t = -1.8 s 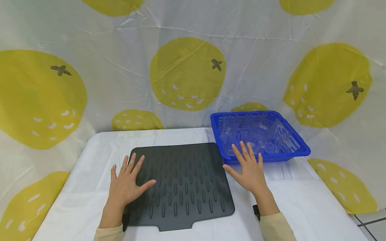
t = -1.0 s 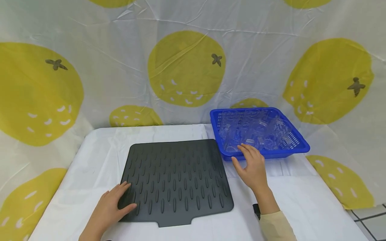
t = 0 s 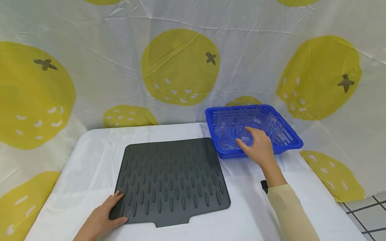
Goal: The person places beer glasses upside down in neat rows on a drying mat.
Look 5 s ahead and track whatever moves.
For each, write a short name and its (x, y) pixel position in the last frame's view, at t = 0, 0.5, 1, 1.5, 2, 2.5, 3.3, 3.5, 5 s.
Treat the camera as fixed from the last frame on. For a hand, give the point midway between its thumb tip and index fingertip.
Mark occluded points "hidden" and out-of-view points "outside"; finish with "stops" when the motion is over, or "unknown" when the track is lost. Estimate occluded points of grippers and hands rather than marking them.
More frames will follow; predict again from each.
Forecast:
clear glass beer mug with handle: (231, 137) (231, 137) (232, 135) (232, 135) (233, 133) (233, 129) (228, 127) (226, 127) (203, 134)
right hand: (246, 134) (238, 131) (238, 131) (237, 131) (239, 126) (241, 122) (237, 116) (235, 116) (213, 121)

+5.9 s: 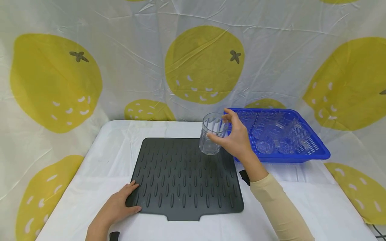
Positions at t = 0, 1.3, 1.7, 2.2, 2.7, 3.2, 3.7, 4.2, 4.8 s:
clear glass beer mug with handle: (213, 134) (196, 142) (192, 143) (190, 142) (190, 141) (187, 140) (184, 141) (182, 143) (183, 144)
left hand: (144, 198) (167, 164) (185, 154) (195, 153) (191, 152) (180, 148) (173, 144) (169, 139) (171, 137)
right hand: (221, 122) (202, 130) (198, 131) (196, 131) (199, 130) (202, 133) (205, 136) (205, 142) (201, 149)

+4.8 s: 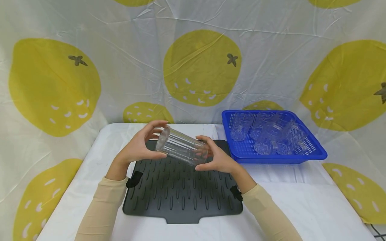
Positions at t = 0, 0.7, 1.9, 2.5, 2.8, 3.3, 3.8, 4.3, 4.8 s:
clear glass beer mug with handle: (182, 146) (181, 149) (163, 147) (158, 143) stops
left hand: (169, 139) (178, 140) (166, 137) (161, 134) (160, 134) (160, 134) (160, 133) (152, 145) (148, 182)
right hand: (200, 151) (193, 160) (232, 145) (235, 146) stops

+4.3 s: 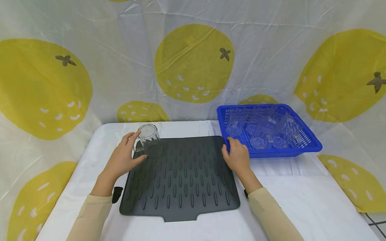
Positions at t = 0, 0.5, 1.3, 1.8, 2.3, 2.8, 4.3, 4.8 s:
left hand: (146, 144) (143, 181) (145, 201) (144, 202) unknown
right hand: (230, 142) (230, 142) (234, 136) (249, 123) (268, 119) (270, 119) (270, 121) (269, 115)

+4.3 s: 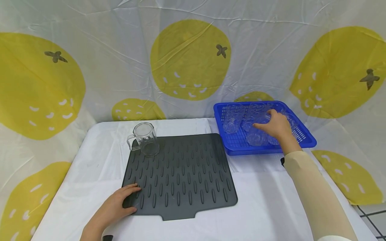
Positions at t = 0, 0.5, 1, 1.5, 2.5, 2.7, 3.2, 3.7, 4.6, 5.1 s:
clear glass beer mug with handle: (261, 128) (259, 124) (254, 122) (246, 123) (228, 132) (225, 133) (217, 137) (209, 141) (196, 143) (197, 144)
right hand: (266, 118) (266, 112) (263, 104) (254, 105) (233, 117) (230, 119) (220, 123) (211, 127) (198, 130) (199, 131)

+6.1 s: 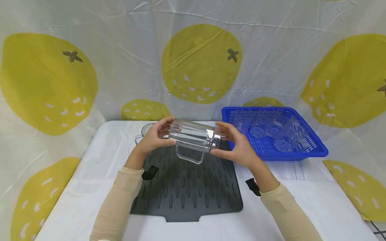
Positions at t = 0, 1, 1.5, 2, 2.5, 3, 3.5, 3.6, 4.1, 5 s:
clear glass beer mug with handle: (194, 136) (195, 144) (196, 148) (191, 148) (189, 147) (188, 146) (188, 143) stops
left hand: (179, 129) (191, 132) (197, 138) (195, 139) (194, 140) (195, 138) (195, 137) (195, 137) (194, 135) (168, 162)
right hand: (218, 137) (208, 154) (205, 161) (229, 147) (237, 146) stops

